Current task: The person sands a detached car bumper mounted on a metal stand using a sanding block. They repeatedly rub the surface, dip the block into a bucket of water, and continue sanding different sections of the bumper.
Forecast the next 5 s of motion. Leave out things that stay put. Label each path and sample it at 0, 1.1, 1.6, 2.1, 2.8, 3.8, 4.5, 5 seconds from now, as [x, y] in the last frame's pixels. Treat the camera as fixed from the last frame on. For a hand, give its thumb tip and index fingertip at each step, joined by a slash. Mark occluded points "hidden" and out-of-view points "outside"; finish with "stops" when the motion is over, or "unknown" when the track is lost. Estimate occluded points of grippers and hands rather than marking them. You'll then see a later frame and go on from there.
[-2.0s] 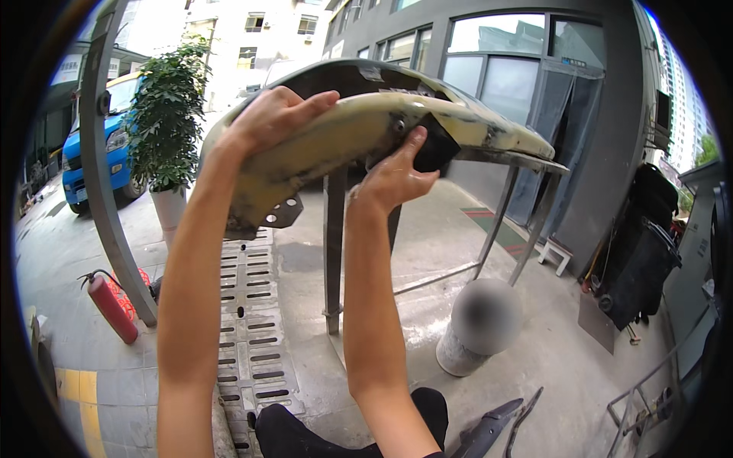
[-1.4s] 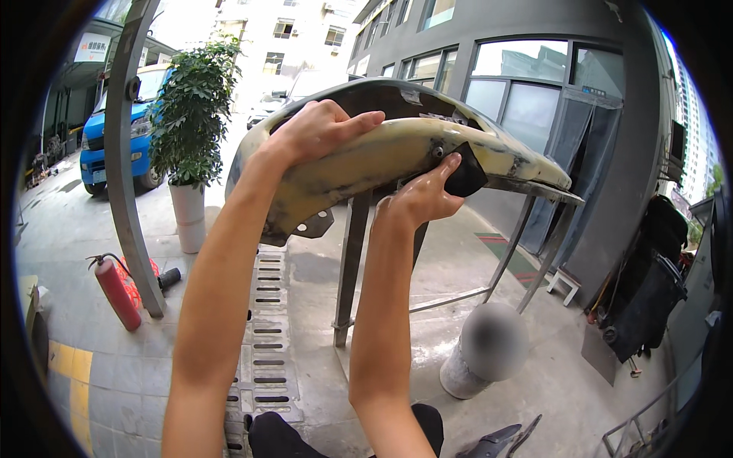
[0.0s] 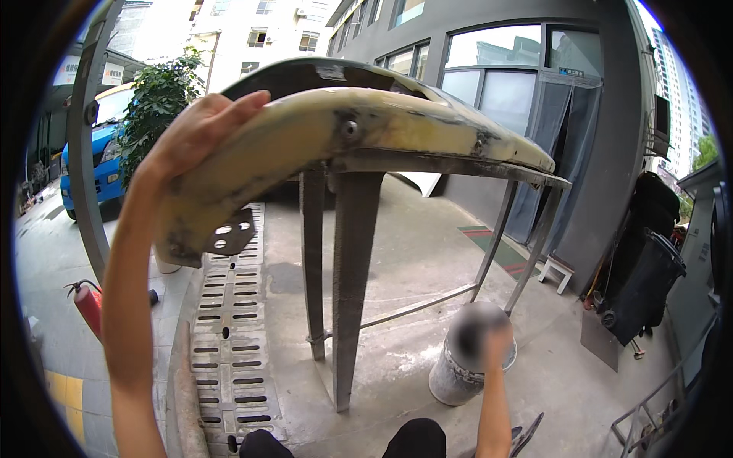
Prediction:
black and yellow sanding block: hidden hidden [494, 307] [505, 242] [465, 139] [489, 128] [481, 143] [476, 140]
left hand: [263, 98]/[231, 150] [129, 134]/[135, 110] [213, 105]/[200, 153] [232, 103]/[206, 155] [219, 136]/[223, 123] [207, 105]/[190, 157] [210, 112]/[197, 158] [202, 111]/[186, 155]
right hand: [486, 327]/[495, 318] [462, 376]/[467, 372] [495, 308]/[494, 303] [515, 242]/[508, 220] [440, 113]/[469, 124] [474, 105]/[488, 121] [471, 131]/[484, 135] [434, 121]/[472, 131]

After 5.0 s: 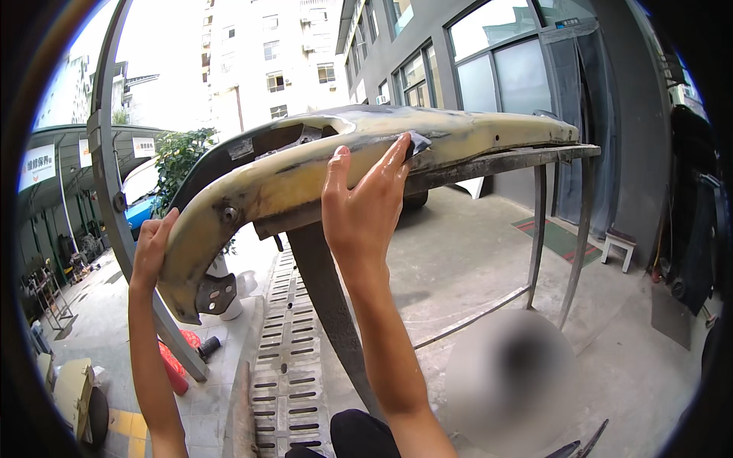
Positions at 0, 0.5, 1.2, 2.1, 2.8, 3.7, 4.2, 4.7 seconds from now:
black and yellow sanding block: [409, 150] [405, 137] [401, 150] [404, 150] [414, 176] [399, 176] [394, 158] [408, 179]
left hand: [174, 210]/[175, 244] [176, 209]/[174, 245] [178, 210]/[178, 246] [176, 208]/[178, 245] [171, 211]/[175, 247] [160, 219]/[166, 253] [154, 213]/[163, 251] [154, 215]/[167, 249]
right hand: [342, 154]/[407, 140] [339, 132]/[410, 126] [325, 147]/[399, 143] [323, 150]/[402, 135] [400, 201]/[405, 162] [384, 220]/[389, 171] [368, 211]/[380, 156] [385, 219]/[393, 171]

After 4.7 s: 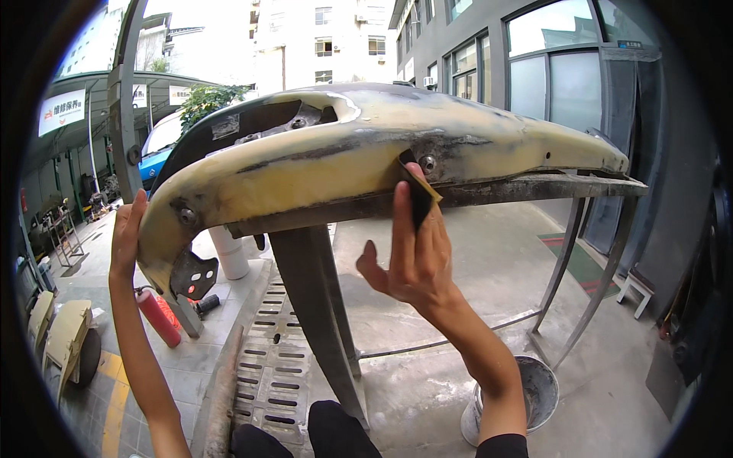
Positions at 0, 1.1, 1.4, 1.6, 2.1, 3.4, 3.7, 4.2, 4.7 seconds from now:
black and yellow sanding block: [419, 191] [424, 194] [412, 207] [421, 202] [459, 208] [410, 176] [413, 213] [418, 211] [405, 211]
right hand: [381, 237]/[400, 179] [417, 213]/[406, 199] [411, 225]/[407, 218] [421, 217]/[409, 208] [442, 216]/[428, 197] [310, 197]/[411, 148] [343, 235]/[415, 193] [415, 236]/[427, 187] [398, 223]/[423, 178]

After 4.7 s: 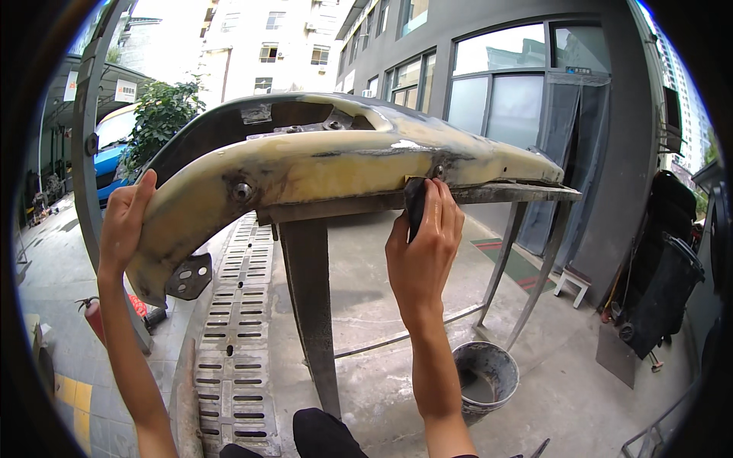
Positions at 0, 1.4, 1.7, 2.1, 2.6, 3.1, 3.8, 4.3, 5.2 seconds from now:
black and yellow sanding block: [415, 205] [404, 200] [410, 197] [436, 191] [431, 185] [418, 183] [450, 204] [428, 205] [456, 199]
right hand: [407, 215]/[431, 181] [395, 202]/[412, 183] [408, 200]/[422, 182] [422, 195]/[437, 181] [423, 189]/[435, 180] [419, 186]/[431, 176] [446, 210]/[453, 190] [428, 209]/[430, 186] [440, 208]/[447, 181]

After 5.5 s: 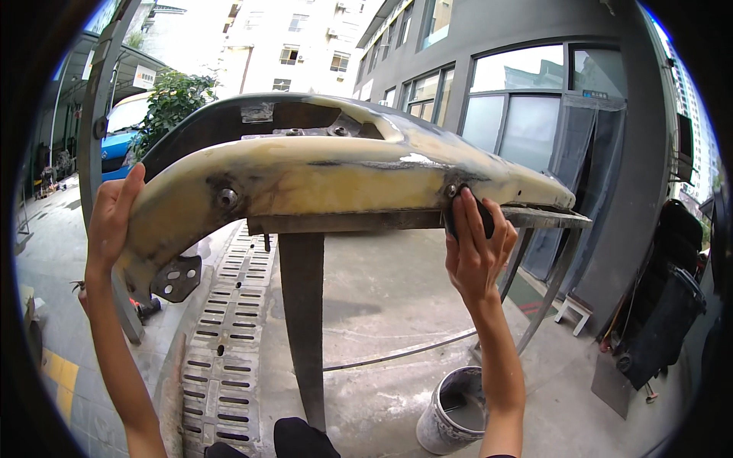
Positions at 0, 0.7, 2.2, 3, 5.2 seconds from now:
black and yellow sanding block: [467, 218] [497, 201] [486, 173] [470, 191] [464, 407]
right hand: [449, 229]/[456, 201] [487, 201]/[483, 191] [468, 176]/[481, 170] [453, 180]/[468, 169] [466, 409]/[466, 405]

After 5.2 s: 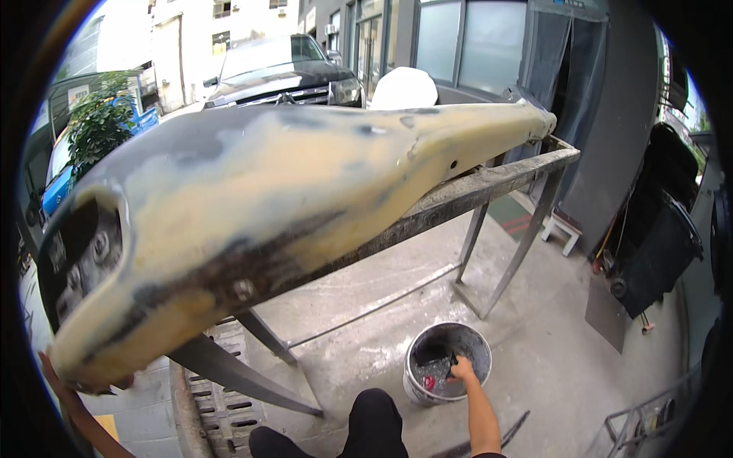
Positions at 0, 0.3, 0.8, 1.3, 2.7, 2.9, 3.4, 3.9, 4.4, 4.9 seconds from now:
black and yellow sanding block: [452, 364] [469, 353] [488, 240] [455, 228] [448, 231] [453, 250] [452, 225] [443, 231] [442, 247] [465, 233]
right hand: [454, 366]/[455, 361] [472, 359]/[468, 345] [498, 238]/[469, 252] [450, 231]/[437, 218] [447, 221]/[434, 235] [457, 224]/[442, 238] [442, 216]/[441, 220] [447, 218]/[433, 236] [440, 234]/[427, 242] [451, 209]/[437, 215]

